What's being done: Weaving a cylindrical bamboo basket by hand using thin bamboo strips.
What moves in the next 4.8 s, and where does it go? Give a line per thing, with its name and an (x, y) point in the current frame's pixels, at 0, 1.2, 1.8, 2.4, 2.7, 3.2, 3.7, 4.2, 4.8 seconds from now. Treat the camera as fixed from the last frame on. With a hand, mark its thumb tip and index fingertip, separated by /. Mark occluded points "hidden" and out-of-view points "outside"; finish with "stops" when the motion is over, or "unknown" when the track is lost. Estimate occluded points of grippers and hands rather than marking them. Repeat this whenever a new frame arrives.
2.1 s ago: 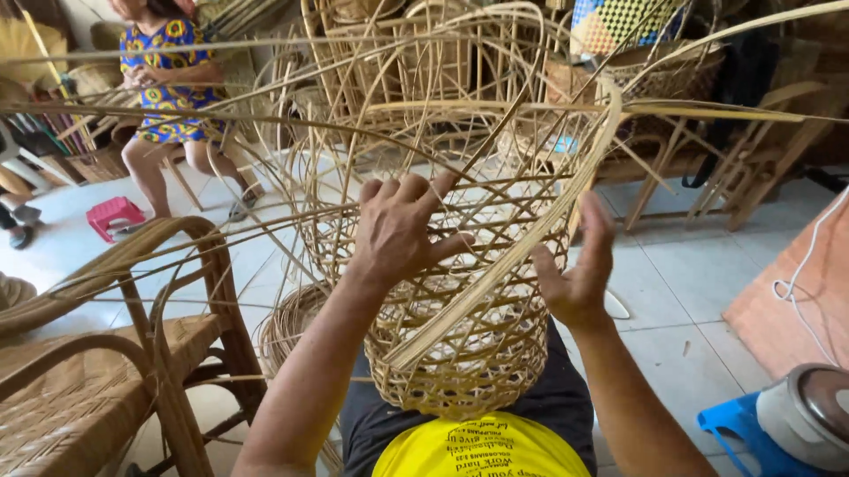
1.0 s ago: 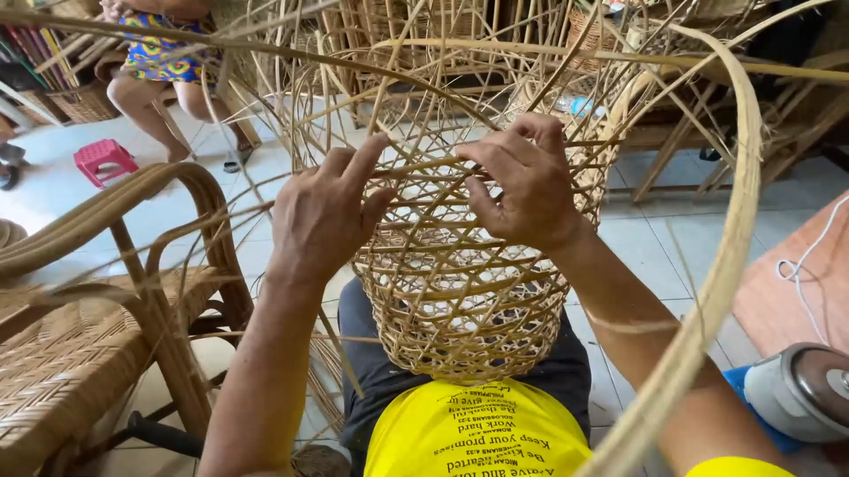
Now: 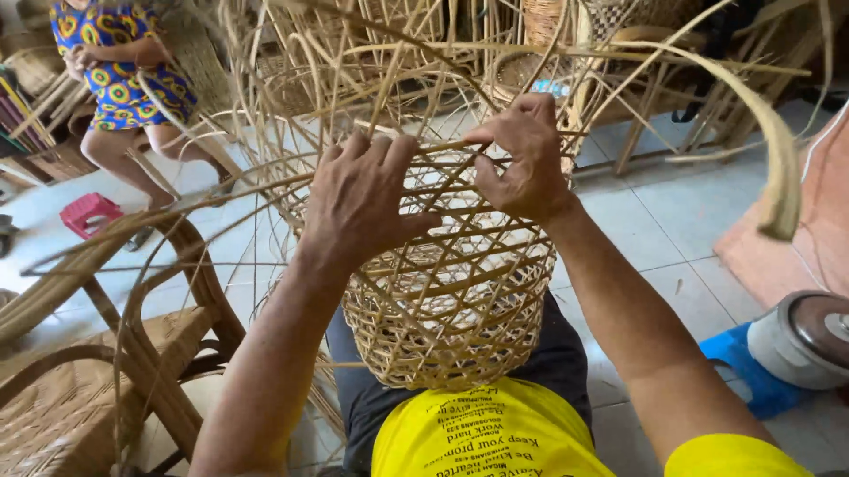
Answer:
left hand: (436, 223)/(403, 160) (456, 210)/(399, 161) (455, 216)/(402, 146) (424, 214)/(403, 166) (421, 228)/(399, 166) (395, 173)/(405, 158) (406, 160)/(430, 149) (421, 197)/(392, 154) (437, 212)/(407, 143)
right hand: (479, 161)/(470, 147) (469, 146)/(447, 132) (466, 143)/(438, 136) (455, 154)/(426, 151) (442, 160)/(425, 154) (447, 164)/(421, 157) (441, 165)/(426, 167) (444, 148)/(421, 145) (516, 131)/(505, 136)

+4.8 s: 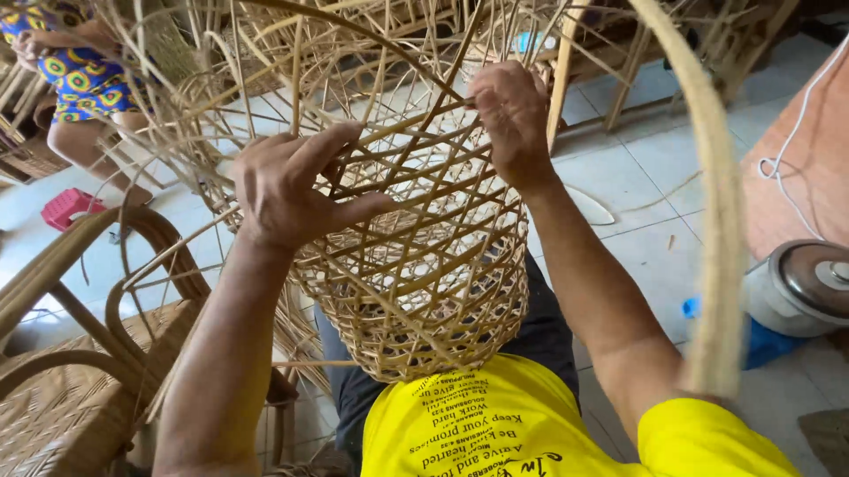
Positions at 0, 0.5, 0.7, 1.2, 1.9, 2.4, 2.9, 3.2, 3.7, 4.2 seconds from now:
woven bamboo basket: (418, 245) (405, 252) (402, 254) (404, 256) (397, 259) (391, 255) (394, 253) (398, 256) (408, 251) (403, 250)
left hand: (399, 194)/(357, 120) (409, 186)/(376, 134) (414, 187)/(383, 141) (401, 158)/(357, 135) (415, 167)/(359, 130) (376, 193)/(339, 141) (193, 289)/(188, 271) (275, 224)/(251, 182) (80, 262)/(98, 168) outside
right hand: (477, 98)/(469, 104) (493, 90)/(486, 117) (493, 91)/(490, 115) (498, 93)/(494, 68) (401, 120)/(378, 92) (417, 119)/(392, 119) (408, 109)/(400, 110) (401, 116)/(392, 117) (405, 107)/(391, 112) (392, 109)/(383, 113)

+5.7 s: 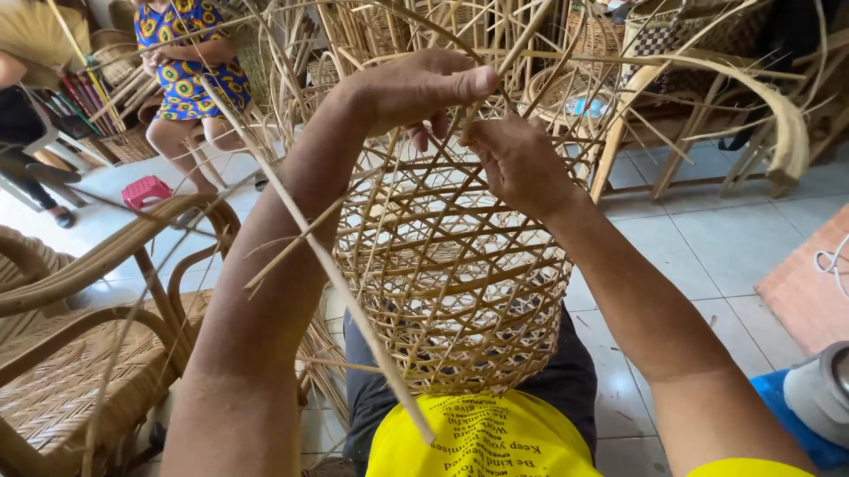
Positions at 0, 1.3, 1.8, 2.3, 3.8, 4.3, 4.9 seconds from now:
left hand: (487, 83)/(467, 109) (244, 272)/(293, 206) unknown
right hand: (471, 135)/(465, 144) (466, 131)/(454, 134) (476, 135)/(448, 133) (469, 134)/(477, 147) (461, 124)/(481, 161) (450, 126)/(463, 156) (454, 115)/(461, 145)

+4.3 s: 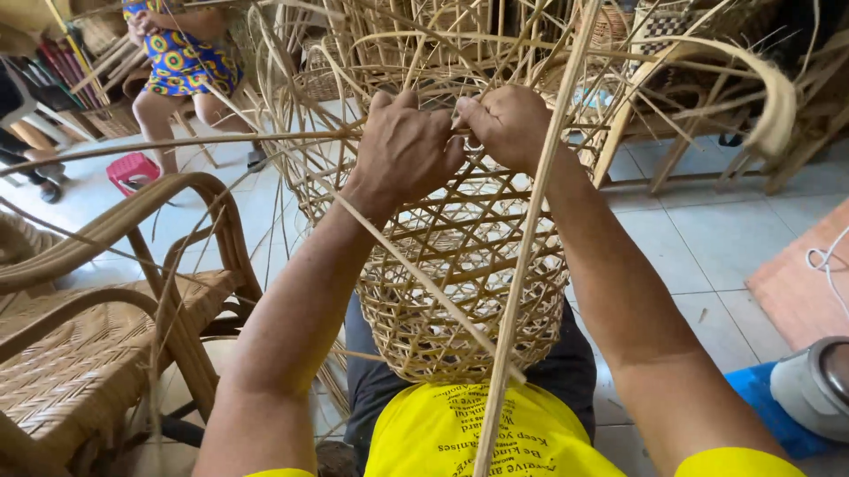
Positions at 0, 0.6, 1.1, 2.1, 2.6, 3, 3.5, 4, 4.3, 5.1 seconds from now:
woven bamboo basket: (454, 252) (470, 248) (473, 248) (458, 247) (452, 243) (457, 239) (449, 244) (452, 251) (452, 245) (459, 244)
left hand: (456, 130)/(434, 148) (468, 129)/(439, 154) (470, 116)/(444, 144) (468, 105)/(446, 135) (465, 90)/(453, 120) (467, 96)/(443, 124) (455, 85)/(438, 126) (469, 98)/(448, 125) (470, 103)/(450, 118) (464, 101)/(449, 117)
right hand: (462, 102)/(473, 135) (468, 90)/(472, 123) (480, 132)/(482, 150) (446, 78)/(455, 120) (450, 110)/(455, 102) outside outside unknown

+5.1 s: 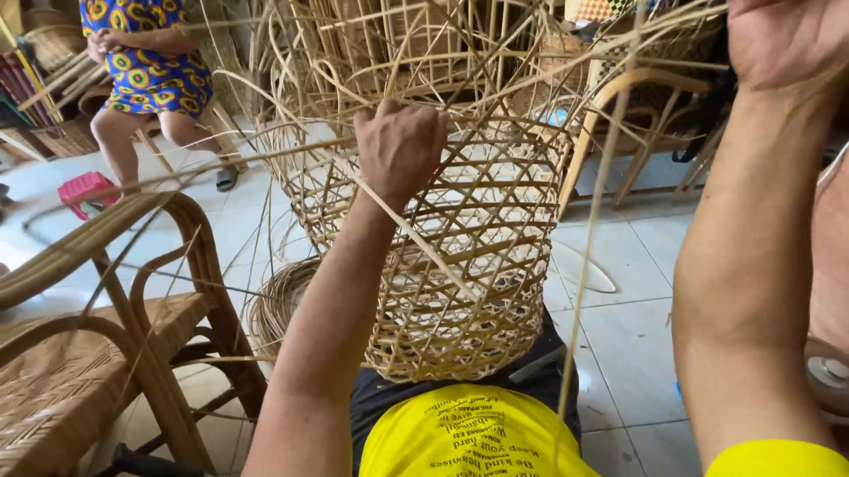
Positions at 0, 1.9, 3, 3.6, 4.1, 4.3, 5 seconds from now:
left hand: (443, 115)/(428, 130) (438, 119)/(432, 147) (449, 126)/(444, 160) (437, 90)/(438, 120) (451, 93)/(449, 114) (463, 99)/(463, 118) (486, 114)/(486, 134)
right hand: outside/(835, 34) (594, 23)/(543, 31) (455, 118)/(485, 150) (489, 160)/(469, 140) (553, 224)/(560, 194) (543, 187)/(555, 157) (560, 129)/(537, 125)

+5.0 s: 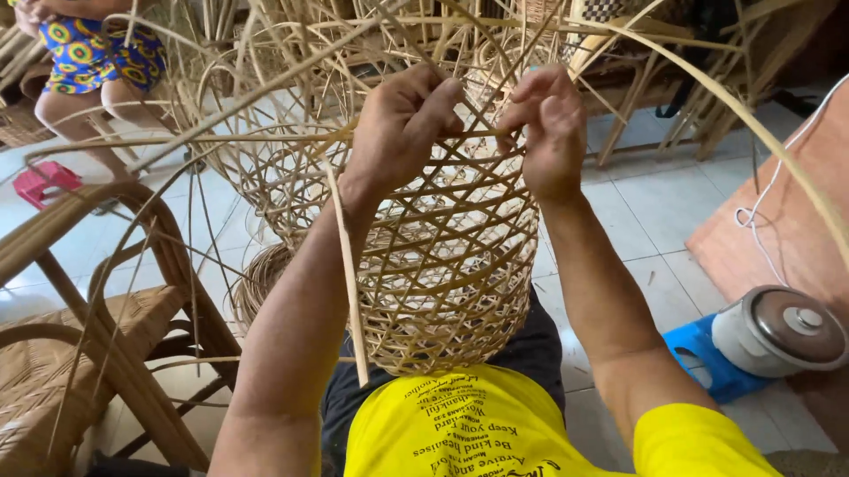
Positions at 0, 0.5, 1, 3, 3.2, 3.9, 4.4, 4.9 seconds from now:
woven bamboo basket: (427, 249) (420, 246) (409, 240) (401, 244) (404, 247) (413, 241) (419, 241) (426, 250)
left hand: (455, 90)/(456, 112) (404, 135)/(409, 131) (376, 138)/(355, 105) (318, 254)/(312, 258) (340, 199)/(342, 169) (369, 128)/(354, 126) (364, 123)/(370, 143) (382, 133)/(387, 168)
right hand: (536, 104)/(511, 100) (466, 119)/(472, 119) (465, 119)/(470, 97) (410, 125)/(398, 127) (410, 126)/(402, 126) (407, 124)/(397, 124) (431, 136)/(390, 120) (437, 113)/(411, 123)

